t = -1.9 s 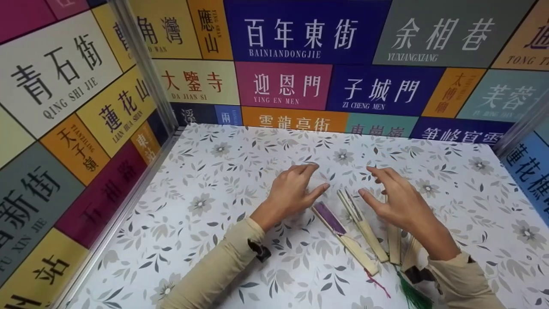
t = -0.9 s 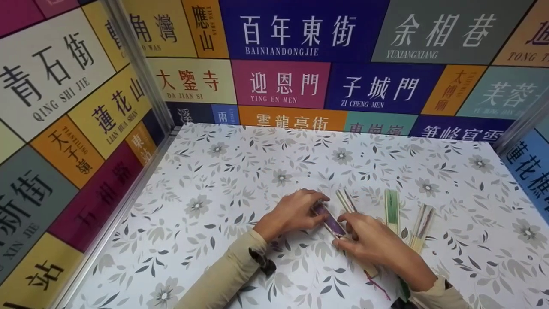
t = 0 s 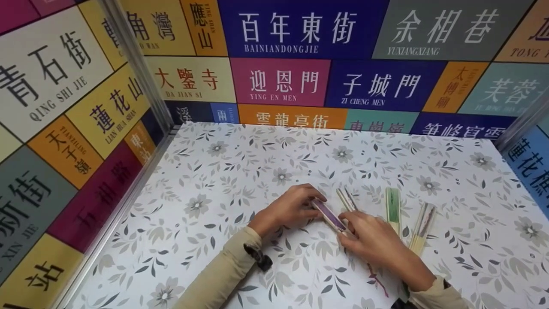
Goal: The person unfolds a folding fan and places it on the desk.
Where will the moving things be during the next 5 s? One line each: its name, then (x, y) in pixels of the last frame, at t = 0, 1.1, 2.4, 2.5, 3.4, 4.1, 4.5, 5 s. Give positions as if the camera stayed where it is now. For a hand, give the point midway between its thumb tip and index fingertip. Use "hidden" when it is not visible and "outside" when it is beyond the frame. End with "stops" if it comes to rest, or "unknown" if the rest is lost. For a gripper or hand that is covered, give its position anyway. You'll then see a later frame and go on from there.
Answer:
purple folding fan: (341, 230) (344, 186) (347, 170) (347, 170) (351, 164) (353, 161) stops
left hand: (329, 204) (345, 177) (345, 172) (345, 172) (341, 170) (339, 169) stops
right hand: (344, 221) (351, 189) (361, 174) (362, 173) (370, 169) (373, 167) (376, 166) (379, 166)

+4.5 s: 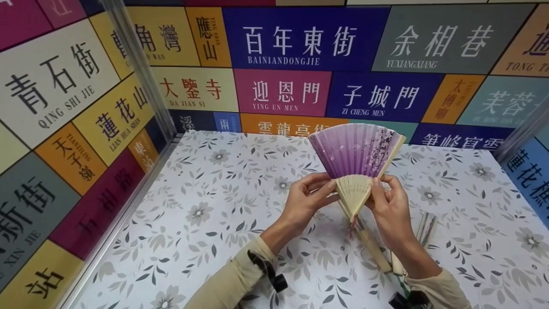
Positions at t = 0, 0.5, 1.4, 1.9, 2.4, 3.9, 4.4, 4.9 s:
left hand: (339, 177) (338, 176) (336, 176) (334, 173) (333, 172) (329, 170) stops

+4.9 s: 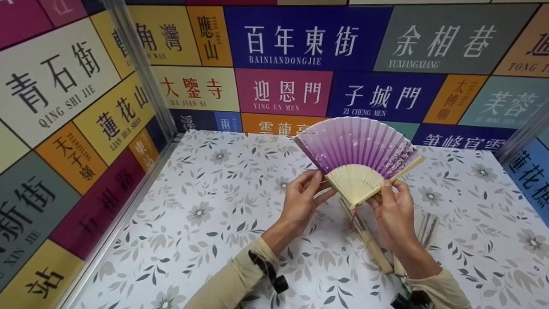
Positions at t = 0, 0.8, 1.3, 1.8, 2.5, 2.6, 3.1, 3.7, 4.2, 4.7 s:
purple folding fan: (356, 160) (356, 158) (356, 157) (356, 156) (354, 156) (354, 156) (355, 154) (352, 153) (347, 149) (336, 146)
left hand: (329, 169) (326, 167) (326, 166) (326, 167) (320, 166) (320, 166) (321, 167) (317, 168) (312, 166) (304, 164)
right hand: (389, 176) (391, 176) (392, 174) (393, 174) (391, 174) (391, 174) (392, 173) (391, 172) (386, 174) (375, 177)

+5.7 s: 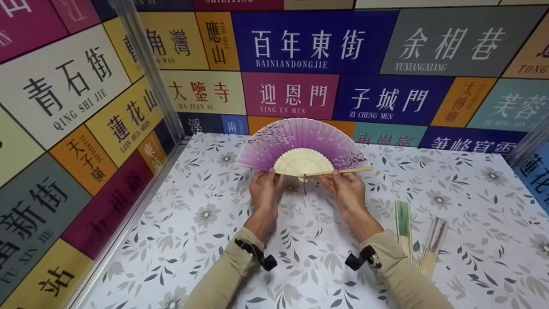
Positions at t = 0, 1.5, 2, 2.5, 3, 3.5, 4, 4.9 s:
purple folding fan: (303, 149) (271, 159) stops
left hand: (279, 165) (250, 169) (249, 167) (264, 161) (293, 167) (320, 181) (351, 203) (359, 217)
right hand: (338, 166) (300, 164) (299, 163) (304, 167) (332, 172) (362, 187) (371, 213) (366, 219)

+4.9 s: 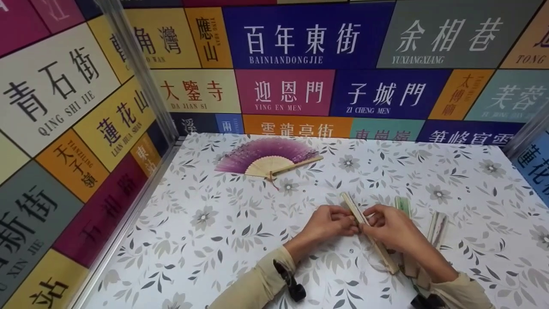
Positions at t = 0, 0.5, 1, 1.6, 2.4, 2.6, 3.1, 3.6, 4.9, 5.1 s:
white folding fan with red blossoms: (367, 231) (366, 221) (369, 213) (369, 212) (371, 204) (371, 202) (369, 197) (368, 195) (365, 190) (364, 188)
left hand: (359, 215) (366, 210) (361, 204) (361, 203) (355, 200) (354, 199) (349, 195) (347, 192) (341, 189) (339, 189)
right hand: (367, 217) (367, 205) (368, 201) (371, 197) (376, 196) (379, 195) (383, 191) (385, 191) stops

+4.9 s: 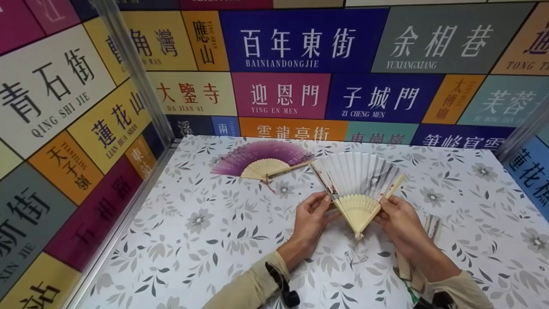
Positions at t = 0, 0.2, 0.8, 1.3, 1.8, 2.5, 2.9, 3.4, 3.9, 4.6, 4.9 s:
white folding fan with red blossoms: (358, 192) (357, 191) (358, 189) (359, 187) (359, 186) (360, 184) (360, 184) (360, 182) (358, 181) stops
left hand: (336, 192) (334, 191) (332, 191) (331, 190) (330, 190) (333, 191) (333, 191) (331, 191) (329, 190) stops
right hand: (382, 193) (383, 194) (387, 193) (392, 191) stops

